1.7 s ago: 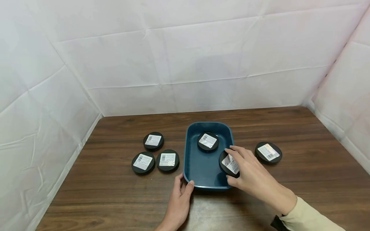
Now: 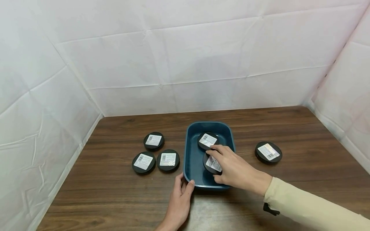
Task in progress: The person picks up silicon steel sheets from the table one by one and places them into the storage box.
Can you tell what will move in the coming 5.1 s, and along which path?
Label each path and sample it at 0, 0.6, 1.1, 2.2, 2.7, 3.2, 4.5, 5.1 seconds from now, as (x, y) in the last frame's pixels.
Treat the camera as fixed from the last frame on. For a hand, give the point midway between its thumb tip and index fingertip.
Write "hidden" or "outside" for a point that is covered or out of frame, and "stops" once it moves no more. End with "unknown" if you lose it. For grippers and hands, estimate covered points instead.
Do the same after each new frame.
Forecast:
round black disc with white label: (214, 162) (212, 163) (210, 166) stops
right hand: (211, 161) (209, 161) (207, 164) (204, 167) (203, 168) (203, 167) (218, 162) (227, 157)

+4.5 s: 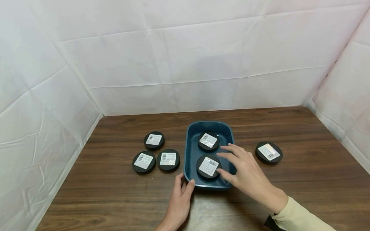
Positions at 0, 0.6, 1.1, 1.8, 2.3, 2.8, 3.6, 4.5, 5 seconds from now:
right hand: (218, 162) (227, 157) (233, 159) (239, 158) (244, 156) (249, 155) (256, 152) (258, 150) (258, 149)

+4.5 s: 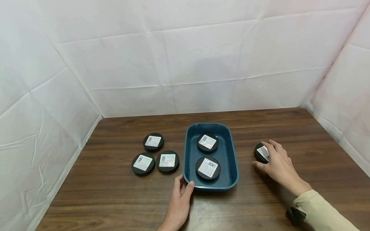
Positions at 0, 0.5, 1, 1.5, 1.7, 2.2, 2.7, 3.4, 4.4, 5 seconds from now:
round black disc with white label: (267, 153) (267, 152) (266, 152) (266, 152) (267, 153) (264, 153) (262, 155) (257, 161) (254, 169) (252, 172)
right hand: (257, 151) (256, 150) (255, 149) (255, 150) (254, 150) (254, 150) (253, 151) (249, 156) (245, 165) (242, 166)

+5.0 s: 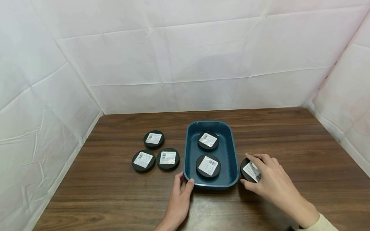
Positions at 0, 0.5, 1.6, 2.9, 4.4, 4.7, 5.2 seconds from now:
round black disc with white label: (253, 170) (250, 171) (239, 168) (229, 163) (222, 148) (219, 147) (216, 145)
right hand: (243, 165) (240, 165) (229, 162) (220, 159) (215, 147) (213, 144) (209, 143)

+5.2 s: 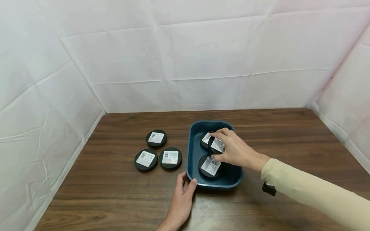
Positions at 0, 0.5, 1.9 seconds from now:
round black disc with white label: (219, 145) (216, 142) (210, 137)
right hand: (212, 143) (210, 142) (203, 138)

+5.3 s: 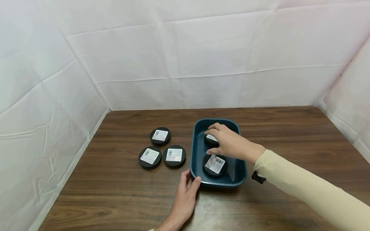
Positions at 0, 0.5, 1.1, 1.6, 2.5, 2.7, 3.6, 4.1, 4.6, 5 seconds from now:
right hand: (207, 142) (207, 148) (209, 152) (213, 157) (219, 159) (221, 160) (231, 161) (234, 160) stops

